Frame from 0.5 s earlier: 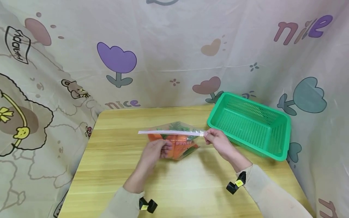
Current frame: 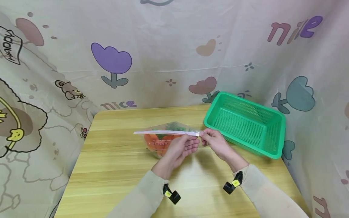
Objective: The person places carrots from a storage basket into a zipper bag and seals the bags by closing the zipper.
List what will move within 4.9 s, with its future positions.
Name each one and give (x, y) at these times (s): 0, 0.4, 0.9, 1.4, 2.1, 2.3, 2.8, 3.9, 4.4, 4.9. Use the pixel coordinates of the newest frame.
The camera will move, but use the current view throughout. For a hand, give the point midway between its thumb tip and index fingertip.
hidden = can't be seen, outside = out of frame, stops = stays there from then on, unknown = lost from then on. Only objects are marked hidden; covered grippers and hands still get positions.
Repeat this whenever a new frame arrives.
left hand: (192, 138) (194, 135) (196, 136) (190, 133) (189, 133) (189, 133) (185, 133) (174, 131) (168, 130) (165, 130)

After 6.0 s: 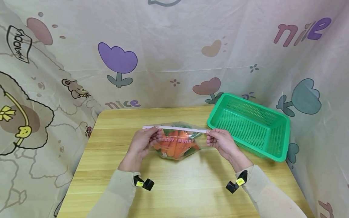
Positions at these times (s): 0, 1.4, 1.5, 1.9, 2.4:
clear zipper bag of carrots: (175, 141) (172, 145) (171, 147) (171, 148) (169, 141)
left hand: (155, 128) (136, 131) (134, 133) (136, 130) (139, 122)
right hand: (204, 134) (203, 135) (202, 135) (198, 128) (190, 119)

